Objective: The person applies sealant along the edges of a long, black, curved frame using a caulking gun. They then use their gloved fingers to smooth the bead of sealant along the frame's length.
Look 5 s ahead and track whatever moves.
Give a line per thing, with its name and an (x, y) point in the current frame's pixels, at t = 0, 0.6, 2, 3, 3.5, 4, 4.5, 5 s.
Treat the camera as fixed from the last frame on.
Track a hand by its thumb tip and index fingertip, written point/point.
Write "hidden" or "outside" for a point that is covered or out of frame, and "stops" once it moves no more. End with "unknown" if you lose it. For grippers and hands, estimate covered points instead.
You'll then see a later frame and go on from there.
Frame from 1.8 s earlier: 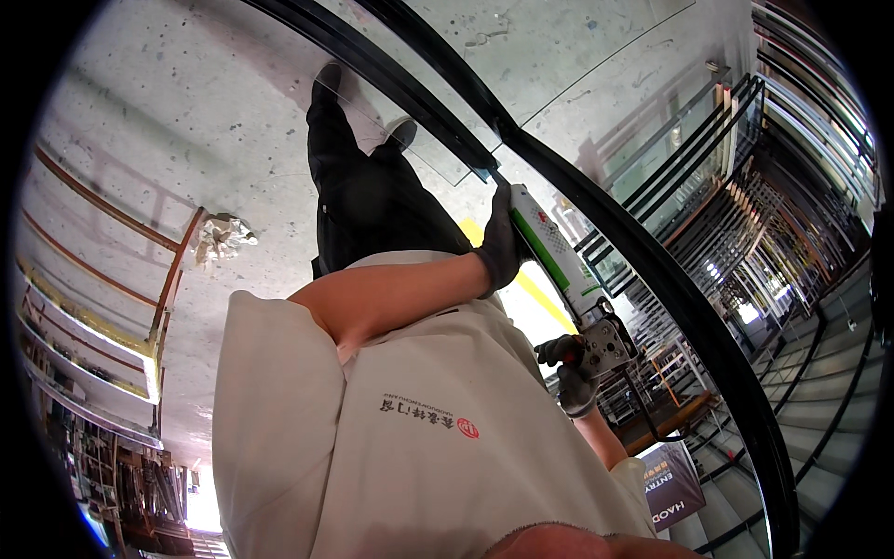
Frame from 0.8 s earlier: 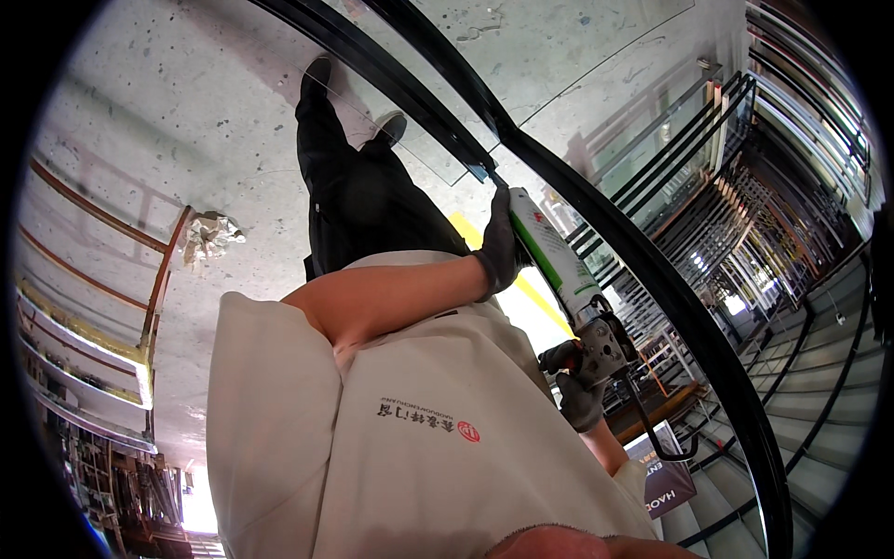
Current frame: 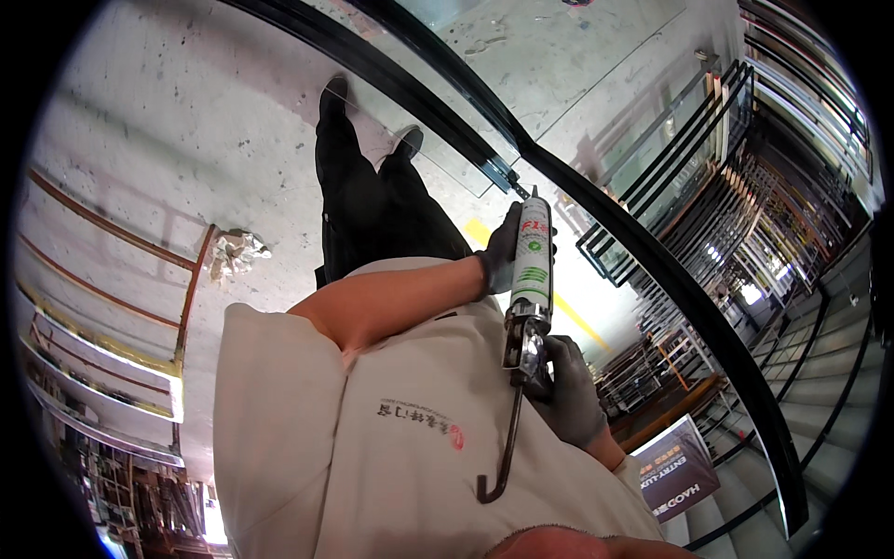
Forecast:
caulking gun with white and green sealant tube: (531, 286) (550, 327) (85, 308) hidden hidden hidden hidden hidden
left hand: (520, 204)/(551, 225) (570, 281)/(569, 304) (58, 315)/(72, 304) unknown
right hand: (520, 382)/(542, 343) (507, 388)/(532, 371) (314, 185)/(335, 140) (317, 101)/(355, 90) (288, 77)/(315, 80) unknown

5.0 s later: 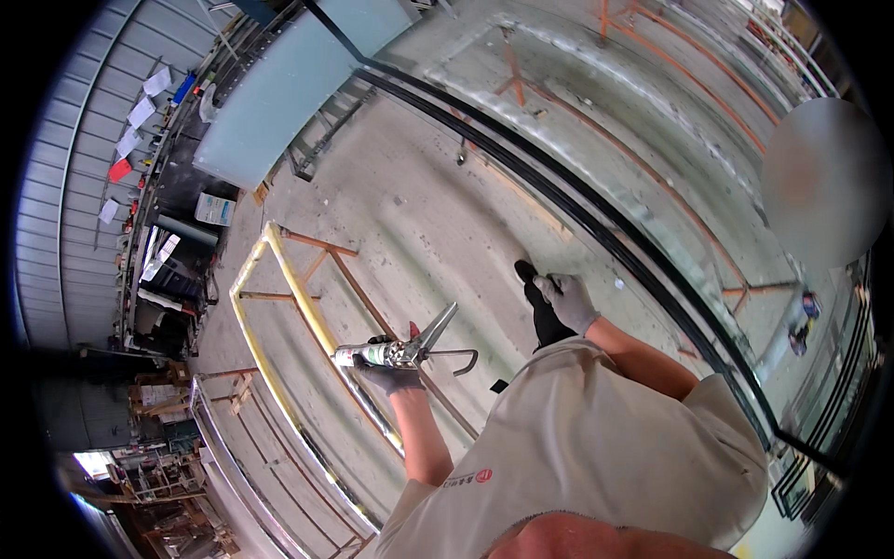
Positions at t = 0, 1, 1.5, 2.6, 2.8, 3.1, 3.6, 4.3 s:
caulking gun with white and green sealant tube: (390, 355) (324, 111) (344, 69) (379, 52) (377, 52) (376, 51) stops
left hand: (350, 356)/(368, 344) (304, 101)/(313, 105) (315, 67)/(335, 70) (367, 61)/(376, 51) stops
right hand: (540, 282)/(545, 292) (345, 125)/(350, 117) (346, 80)/(350, 79) (378, 59)/(384, 59) (372, 56)/(378, 56) (371, 52)/(378, 50) (365, 51)/(374, 51) (366, 44)/(369, 43)

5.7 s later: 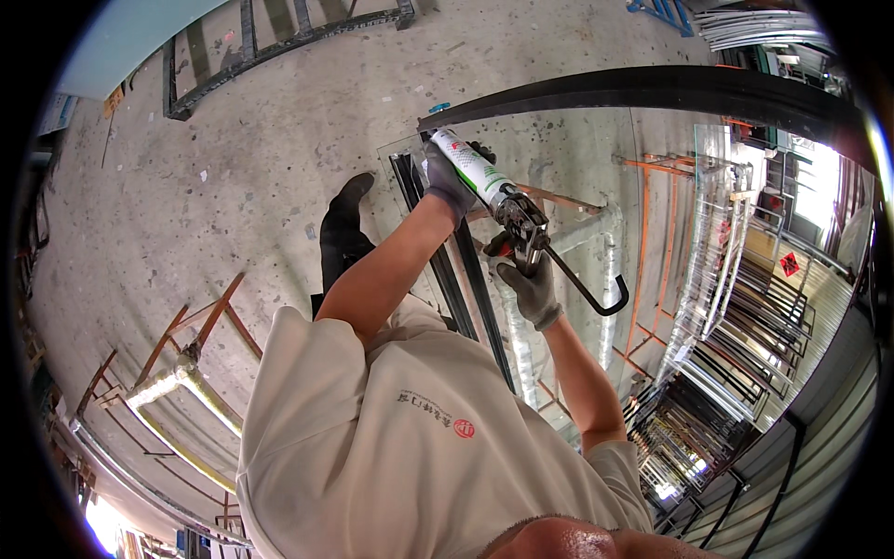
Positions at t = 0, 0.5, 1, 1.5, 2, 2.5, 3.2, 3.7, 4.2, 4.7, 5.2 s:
caulking gun with white and green sealant tube: (485, 182) (492, 182) (520, 190) (574, 210) (661, 253) (774, 311) hidden hidden hidden hidden hidden
left hand: (428, 139)/(466, 141) (431, 138)/(470, 139) (440, 138)/(486, 140) (470, 136)/(522, 138) (515, 133)/(585, 146) (647, 145)/(712, 195) unknown
right hand: (502, 272)/(499, 244) (505, 270)/(507, 245) (531, 288)/(541, 250) (585, 320)/(593, 291) (673, 382)/(656, 353) (762, 486)/(736, 431) unknown

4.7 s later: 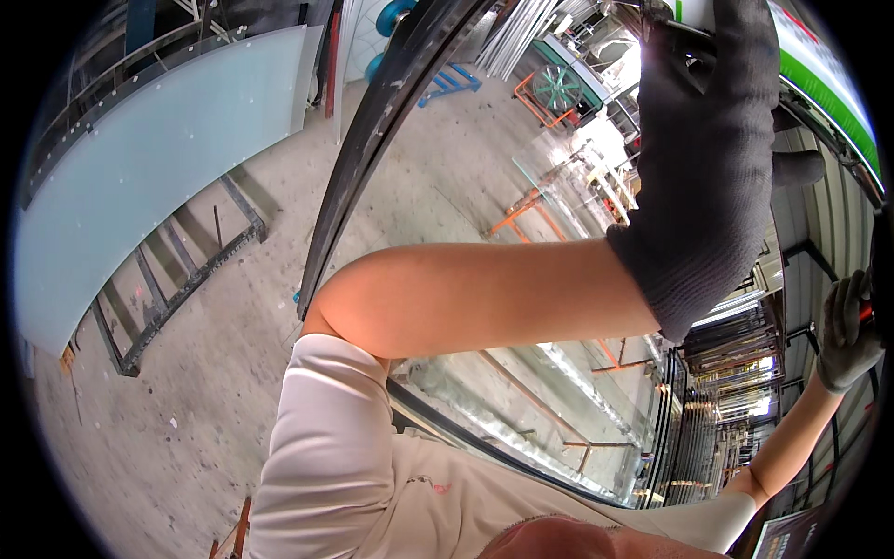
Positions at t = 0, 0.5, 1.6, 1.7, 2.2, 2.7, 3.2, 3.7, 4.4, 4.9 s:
caulking gun with white and green sealant tube: (831, 87) hidden (680, 440) (669, 448) (491, 458) (503, 468) (461, 441) (393, 379) (376, 365) (377, 362)

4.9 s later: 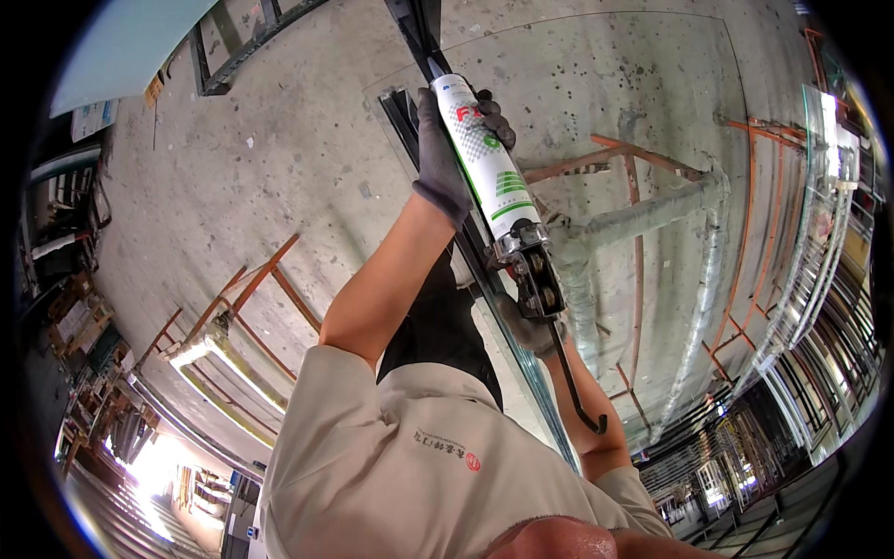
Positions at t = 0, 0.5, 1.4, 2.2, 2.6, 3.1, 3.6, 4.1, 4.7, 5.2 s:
caulking gun with white and green sealant tube: (504, 197) (502, 193) (503, 189) (509, 209) (515, 222) (522, 245) (530, 278) (535, 301) (541, 321) (545, 341)
left hand: (420, 91)/(480, 99) (417, 91)/(477, 95) (418, 89)/(478, 95) (423, 105)/(485, 112) (438, 112)/(493, 123) (446, 139)/(503, 153) (462, 173)/(517, 188) (478, 202)/(530, 217) (490, 227)/(538, 246) (502, 253)/(545, 274)
right hand: (503, 289)/(508, 249) (506, 282)/(505, 249) (499, 289)/(505, 255) (513, 294)/(506, 267) (510, 314)/(514, 285) (519, 332)/(521, 310) (527, 355)/(529, 338) (530, 370)/(533, 351) (533, 388)/(536, 368) (537, 400)/(539, 386)

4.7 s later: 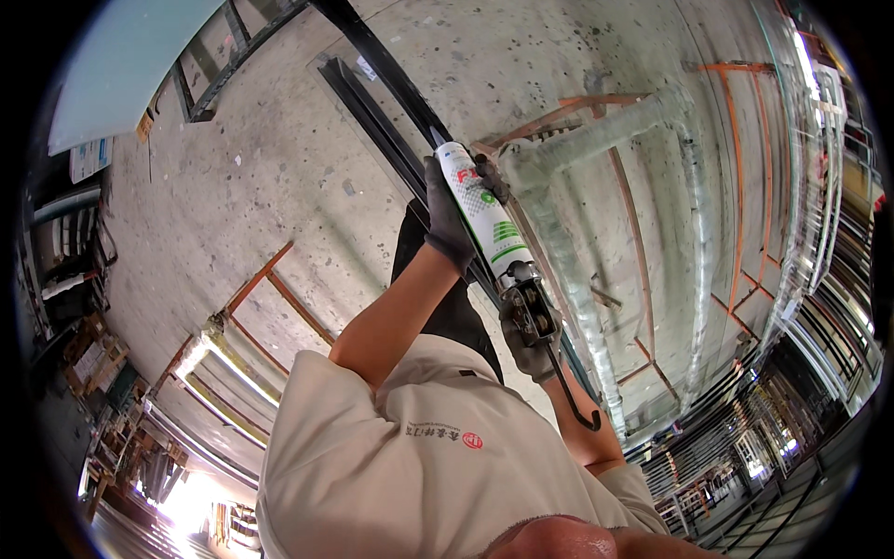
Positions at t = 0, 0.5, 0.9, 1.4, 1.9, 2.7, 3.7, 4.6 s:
caulking gun with white and green sealant tube: (500, 242) (512, 267) (522, 284) (534, 308) (547, 333) (561, 366) (590, 392) (609, 417)
left hand: (429, 155)/(478, 161) (448, 180)/(495, 192) (459, 202)/(507, 212) (478, 226)/(524, 242) (497, 259)/(538, 273) (524, 301)/(559, 315) (554, 341)/(582, 349) (578, 371)/(595, 376)
right hand: (509, 323)/(510, 302) (520, 341)/(520, 326) (526, 354)/(526, 347) (534, 372)/(536, 368) (542, 394)/(546, 390) (554, 419)/(559, 412) (587, 439)/(582, 432) (601, 458)/(595, 452)

